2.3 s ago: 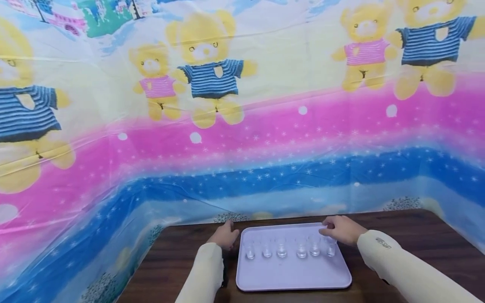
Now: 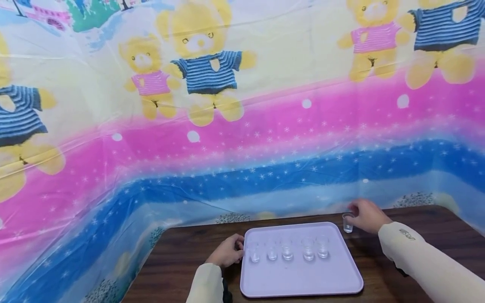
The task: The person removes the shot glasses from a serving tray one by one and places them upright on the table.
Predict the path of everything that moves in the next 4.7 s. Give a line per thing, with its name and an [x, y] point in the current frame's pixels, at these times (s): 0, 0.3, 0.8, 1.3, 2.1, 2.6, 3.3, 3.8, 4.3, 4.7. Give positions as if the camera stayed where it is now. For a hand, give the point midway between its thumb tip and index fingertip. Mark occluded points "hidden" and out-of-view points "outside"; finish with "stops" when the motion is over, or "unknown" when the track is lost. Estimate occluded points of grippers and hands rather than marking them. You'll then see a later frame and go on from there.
clear shot glass: [323, 248] [323, 248] [323, 248] [325, 246] [353, 230] [355, 233] [351, 235] stops
right hand: [337, 211] [330, 217] [313, 234] [314, 234] [342, 222] [342, 223] [323, 223] [308, 227] [299, 238] [299, 239]

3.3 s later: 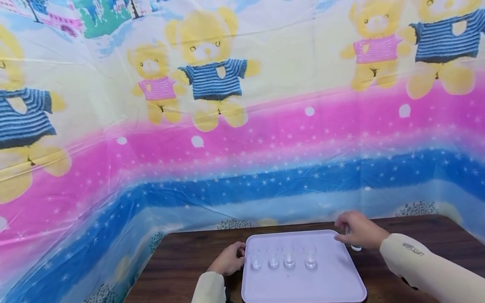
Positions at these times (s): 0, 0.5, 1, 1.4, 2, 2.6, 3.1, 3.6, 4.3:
clear shot glass: [311, 258] [311, 258] [311, 258] [310, 256] [333, 244] [358, 247] [364, 249] stops
right hand: [325, 229] [310, 233] [302, 244] [301, 245] [322, 234] [348, 238] [351, 239] [350, 239] [322, 229]

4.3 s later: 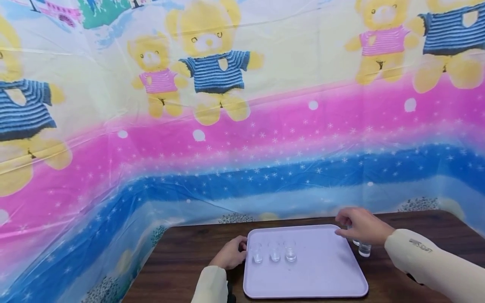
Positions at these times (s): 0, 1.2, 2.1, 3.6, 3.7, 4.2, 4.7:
clear shot glass: [291, 252] [293, 249] [323, 244] [378, 258] stops
right hand: [324, 225] [284, 240] [313, 234] [362, 246] [362, 246] [352, 238] [322, 233]

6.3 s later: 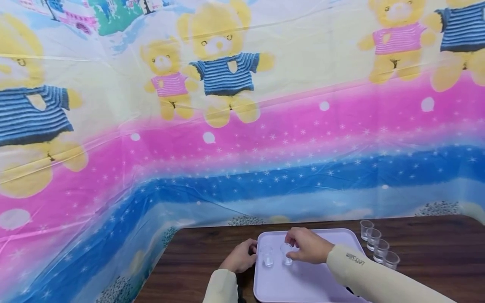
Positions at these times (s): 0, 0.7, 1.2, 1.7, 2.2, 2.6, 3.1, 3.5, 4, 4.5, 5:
clear shot glass: [286, 255] [314, 254] [342, 256] [364, 263] [396, 276] [402, 279] [402, 280] [401, 279] [397, 276] stops
right hand: [280, 246] [305, 244] [331, 246] [352, 251] [383, 264] [388, 268] [386, 269] [385, 266] [355, 249] [310, 241] [290, 237]

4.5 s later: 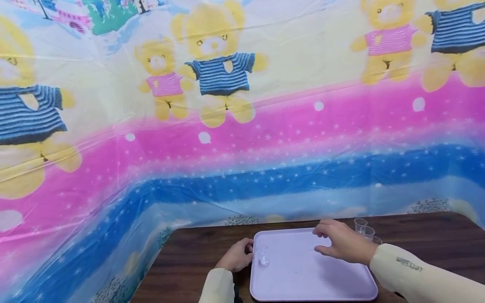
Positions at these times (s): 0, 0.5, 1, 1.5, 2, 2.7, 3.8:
clear shot glass: [264, 257] [264, 257] [264, 257] [264, 257] [268, 254] [308, 249] [362, 265]
right hand: [305, 240] [285, 236] [266, 241] [255, 244] [259, 245] [298, 240] [348, 253]

